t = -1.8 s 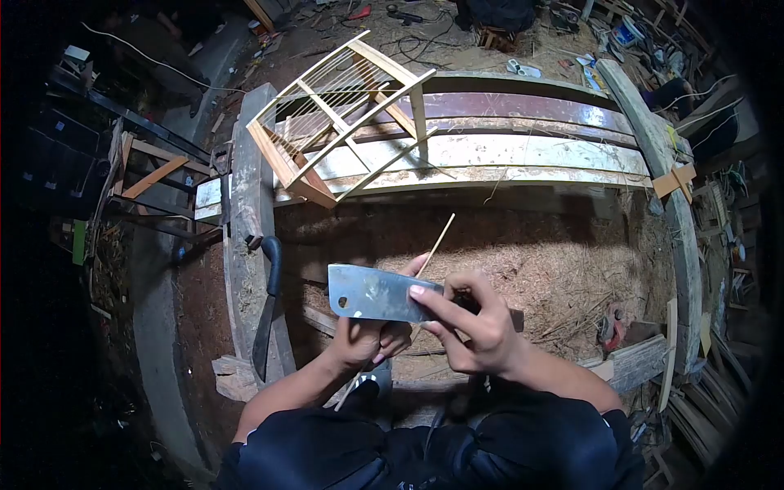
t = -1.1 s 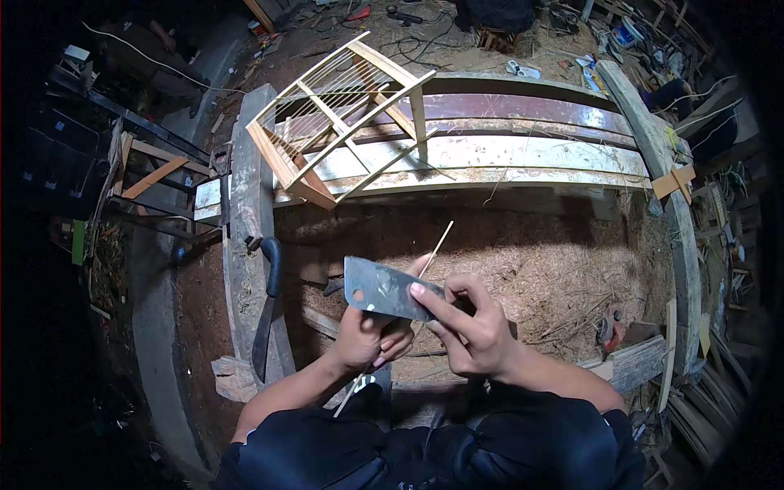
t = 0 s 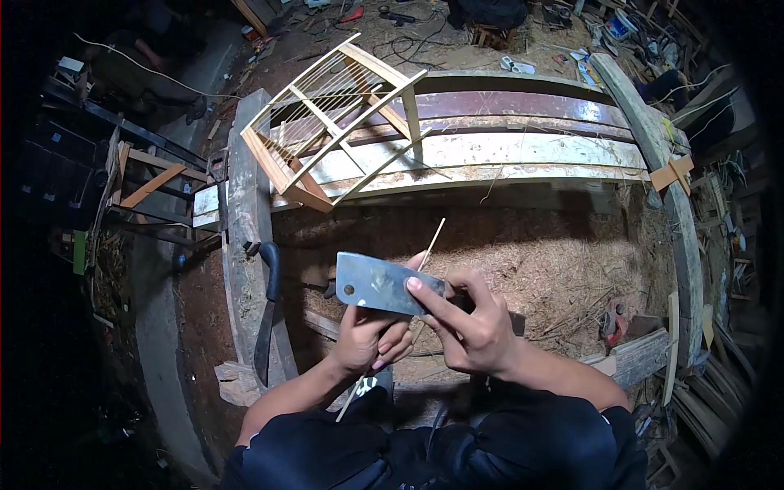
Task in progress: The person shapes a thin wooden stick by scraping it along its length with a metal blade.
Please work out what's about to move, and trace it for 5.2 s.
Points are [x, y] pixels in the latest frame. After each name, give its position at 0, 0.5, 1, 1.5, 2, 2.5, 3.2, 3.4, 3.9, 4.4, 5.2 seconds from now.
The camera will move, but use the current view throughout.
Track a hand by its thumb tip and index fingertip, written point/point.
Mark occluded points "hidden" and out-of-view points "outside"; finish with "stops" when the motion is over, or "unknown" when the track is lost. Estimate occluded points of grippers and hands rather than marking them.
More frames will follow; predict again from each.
metal cleaver: [393, 285] [394, 284] [419, 242] [406, 262] [444, 208] [441, 227] [412, 256] [402, 287] [436, 232] [440, 231] [490, 193]
thin wooden stick: [392, 318] [393, 318] [396, 308] [396, 306] [406, 303] [407, 305] [397, 309] [391, 316] [408, 306] stops
left hand: [400, 306]/[415, 287] [394, 301]/[412, 274] [398, 300]/[420, 273] [400, 299]/[421, 284] [408, 302]/[426, 258] [413, 301]/[430, 259] [399, 308]/[425, 275] [393, 301]/[418, 275] [411, 312]/[423, 267] [413, 315]/[428, 260] [410, 312]/[432, 256]
right hand: [433, 314]/[416, 280] [439, 313]/[416, 283] [449, 284]/[440, 243] [440, 300]/[426, 261] [470, 254]/[465, 213] [465, 273]/[463, 230] [449, 298]/[440, 262] [442, 316]/[425, 285] [462, 289]/[459, 246] [463, 284]/[464, 236] [500, 242]/[502, 202]

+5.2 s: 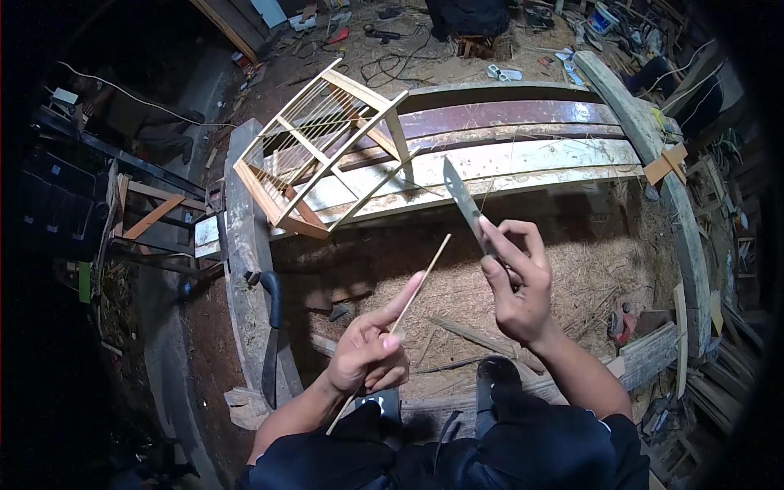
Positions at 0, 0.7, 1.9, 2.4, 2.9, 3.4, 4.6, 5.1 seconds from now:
metal cleaver: [472, 214] [400, 301] [467, 226] [501, 245] [433, 285] [421, 286] [490, 249] [454, 282]
thin wooden stick: [394, 328] [393, 328] [404, 323] [420, 336] [406, 322] [403, 327] [406, 320] [408, 340]
left hand: [397, 338]/[418, 281] [395, 324]/[416, 291] [413, 335]/[425, 289] [436, 334]/[448, 297] [420, 318]/[432, 288] [401, 326]/[407, 344] [416, 314]/[427, 293] [423, 333]/[430, 307]
right hand: [486, 262]/[484, 222] [435, 329]/[419, 290] [467, 264]/[465, 233] [461, 273]/[464, 274] [438, 325]/[441, 267] [434, 322]/[435, 280] [473, 271]/[459, 252] [458, 302]/[455, 282]

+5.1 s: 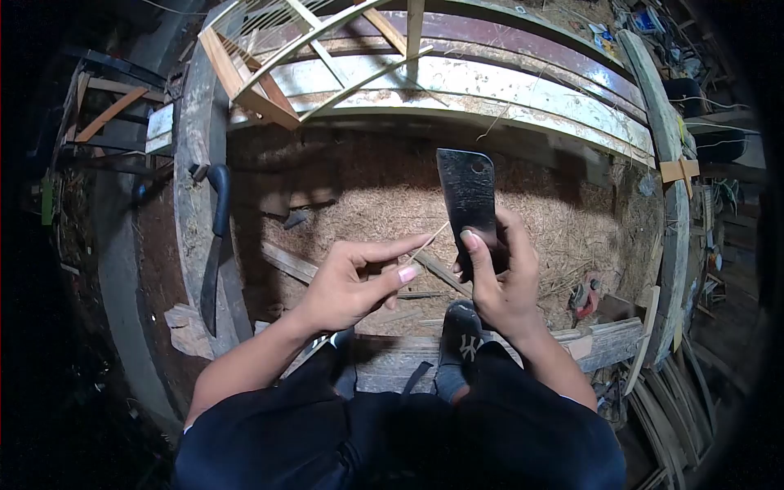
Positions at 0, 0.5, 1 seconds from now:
metal cleaver: [470, 208] [448, 214] [451, 206]
right hand: [471, 237]/[471, 208] [460, 245]/[461, 223] [464, 246]/[464, 227]

